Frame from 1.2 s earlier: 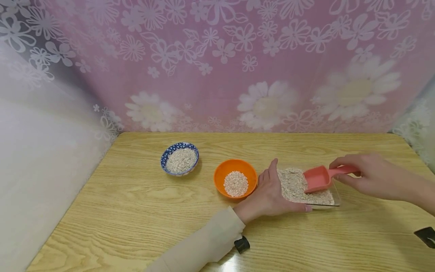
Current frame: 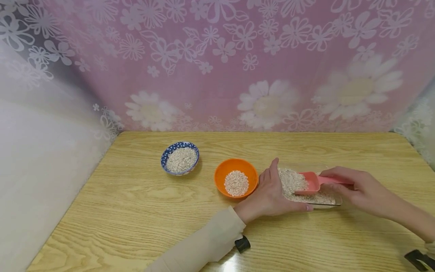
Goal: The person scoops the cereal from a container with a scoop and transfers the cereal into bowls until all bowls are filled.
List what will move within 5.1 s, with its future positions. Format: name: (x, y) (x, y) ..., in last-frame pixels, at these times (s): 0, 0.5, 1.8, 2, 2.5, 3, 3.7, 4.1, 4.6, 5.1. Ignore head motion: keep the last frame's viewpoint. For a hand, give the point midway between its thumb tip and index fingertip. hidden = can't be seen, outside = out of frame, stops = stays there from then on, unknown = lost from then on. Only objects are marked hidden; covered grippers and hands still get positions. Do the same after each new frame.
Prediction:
pink plastic scoop: (314, 182) (319, 178) (314, 164) (308, 161) (285, 161) (266, 165) (252, 168) (256, 168) (259, 166) (263, 164)
left hand: (298, 179) (300, 174) (239, 176) stops
right hand: (326, 182) (337, 179) (329, 168) (324, 165) (303, 163) (283, 166) (266, 167) (269, 169) (271, 168) (277, 164)

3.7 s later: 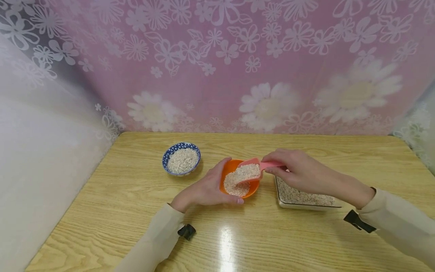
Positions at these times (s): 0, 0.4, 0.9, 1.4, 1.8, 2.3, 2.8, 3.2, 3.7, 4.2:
pink plastic scoop: (254, 169) (258, 169) (261, 167) (265, 165) (283, 163) (304, 166) (319, 173) (326, 177) (334, 179) (335, 185)
left hand: (241, 177) (241, 177) (241, 176) (239, 177) (243, 174) (264, 172) (286, 175) (303, 181) (300, 180) (299, 180)
right hand: (268, 168) (270, 170) (272, 169) (279, 165) (300, 165) (321, 167) (337, 171) (343, 174) (344, 176) (337, 178)

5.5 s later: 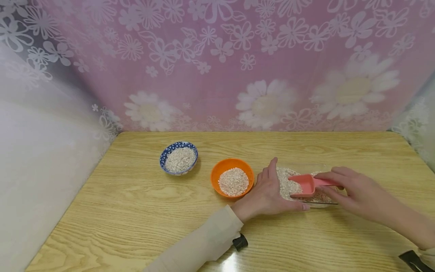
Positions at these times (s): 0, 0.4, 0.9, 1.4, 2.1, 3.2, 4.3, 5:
pink plastic scoop: (309, 185) (305, 185) (317, 181) (327, 170) (317, 160) (267, 158) (246, 165) (248, 166)
left hand: (296, 179) (296, 179) (295, 178) (287, 165) (237, 170) (235, 175) stops
right hand: (321, 187) (316, 187) (331, 182) (342, 175) (333, 164) (281, 158) (258, 167) (265, 165)

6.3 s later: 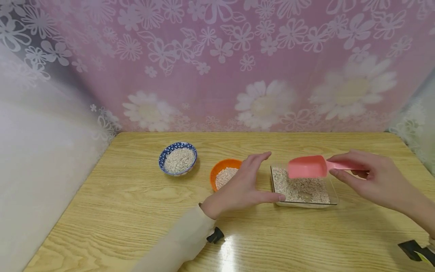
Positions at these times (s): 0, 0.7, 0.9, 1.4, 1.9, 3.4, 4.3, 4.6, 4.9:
pink plastic scoop: (317, 167) (328, 173) (330, 172) (324, 173) (309, 174) (313, 179) (323, 158) (312, 156) (298, 155)
left hand: (282, 173) (297, 177) (298, 179) (294, 179) (294, 179) (295, 179) (281, 166) (253, 168) (238, 173)
right hand: (333, 168) (341, 172) (341, 172) (330, 172) (322, 173) (329, 178) (338, 164) (329, 161) (315, 159)

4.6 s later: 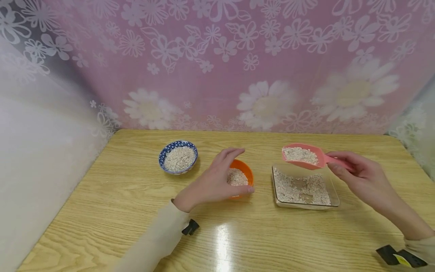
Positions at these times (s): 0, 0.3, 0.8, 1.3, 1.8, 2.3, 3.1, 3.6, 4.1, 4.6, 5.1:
pink plastic scoop: (313, 157) (300, 155) (272, 158) (254, 165) (249, 168) (244, 171) (252, 163) (261, 162) (296, 165) (325, 177) (330, 179)
left hand: (255, 168) (239, 173) (235, 176) (235, 176) (235, 176) (235, 175) (235, 176) (235, 176) (239, 173) (267, 165) (297, 178)
right hand: (330, 162) (317, 160) (287, 160) (269, 165) (259, 168) (251, 170) (264, 165) (273, 163) (312, 165) (340, 174) (342, 177)

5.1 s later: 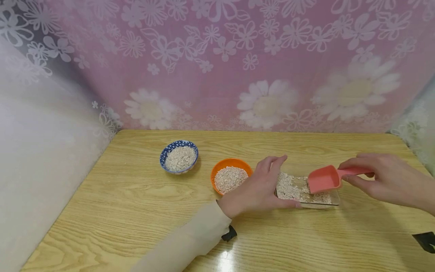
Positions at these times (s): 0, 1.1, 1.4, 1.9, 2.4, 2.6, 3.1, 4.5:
pink plastic scoop: (331, 178) (301, 184) (307, 184) (326, 174) (307, 161) (285, 160) (250, 167) (323, 181)
left hand: (297, 178) (295, 181) (295, 181) (270, 169) (240, 174) (237, 177) stops
right hand: (343, 176) (314, 185) (320, 184) (342, 178) (326, 165) (302, 162) (265, 166) (338, 179)

